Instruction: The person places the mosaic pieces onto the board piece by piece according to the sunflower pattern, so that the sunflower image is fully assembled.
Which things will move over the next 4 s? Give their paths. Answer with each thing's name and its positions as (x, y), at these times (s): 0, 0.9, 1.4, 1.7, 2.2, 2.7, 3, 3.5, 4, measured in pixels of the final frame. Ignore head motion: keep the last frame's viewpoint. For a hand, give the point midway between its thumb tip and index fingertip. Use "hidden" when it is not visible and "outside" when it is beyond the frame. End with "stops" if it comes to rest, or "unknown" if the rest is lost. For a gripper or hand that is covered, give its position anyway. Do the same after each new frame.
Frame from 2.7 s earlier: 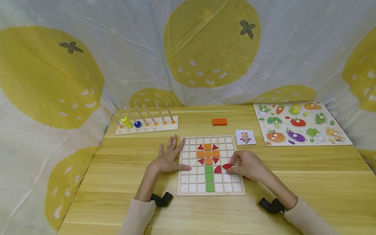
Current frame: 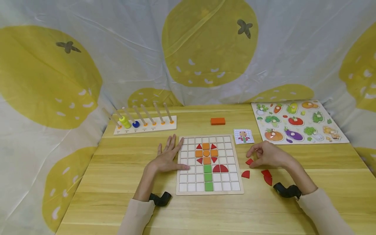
red quarter-circle mosaic piece: (249, 162) (247, 163) (239, 164) (222, 176) (217, 177) stops
right hand: (246, 164) (245, 164) (235, 166) (219, 177) (214, 179) (213, 178) (217, 174) (242, 172) (245, 174)

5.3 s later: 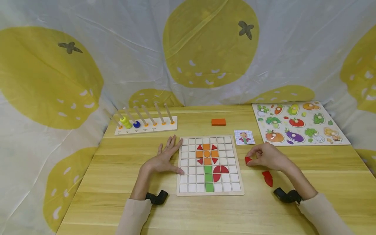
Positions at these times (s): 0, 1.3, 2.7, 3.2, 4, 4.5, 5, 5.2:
red quarter-circle mosaic piece: (248, 159) (200, 170) stops
red quarter-circle mosaic piece: (269, 181) (269, 181) (269, 181) (269, 181) (256, 169) (252, 166) (247, 161) (228, 163)
right hand: (243, 163) (196, 171) (211, 166) (263, 175) (253, 168) (248, 166) (244, 164) (227, 165)

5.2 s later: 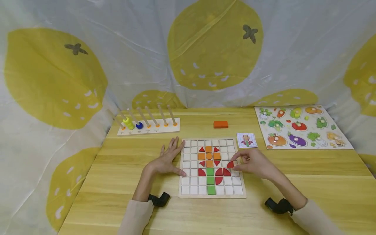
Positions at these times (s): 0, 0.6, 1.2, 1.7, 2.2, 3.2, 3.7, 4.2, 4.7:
red quarter-circle mosaic piece: (230, 165) (194, 172) stops
red quarter-circle mosaic piece: (268, 175) (268, 175) (268, 175) (268, 175) (268, 175) (258, 168) (212, 175) (202, 179) (202, 180)
right hand: (229, 167) (192, 174) (191, 174) (199, 169) (247, 164) (255, 171) (209, 179) (199, 183) (199, 182)

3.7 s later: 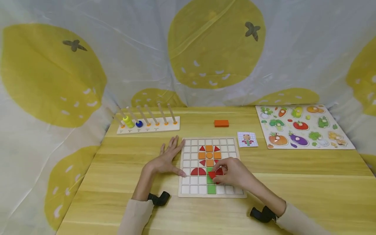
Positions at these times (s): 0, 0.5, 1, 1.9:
red quarter-circle mosaic piece: (212, 175) (202, 179) stops
right hand: (209, 178) (199, 182) stops

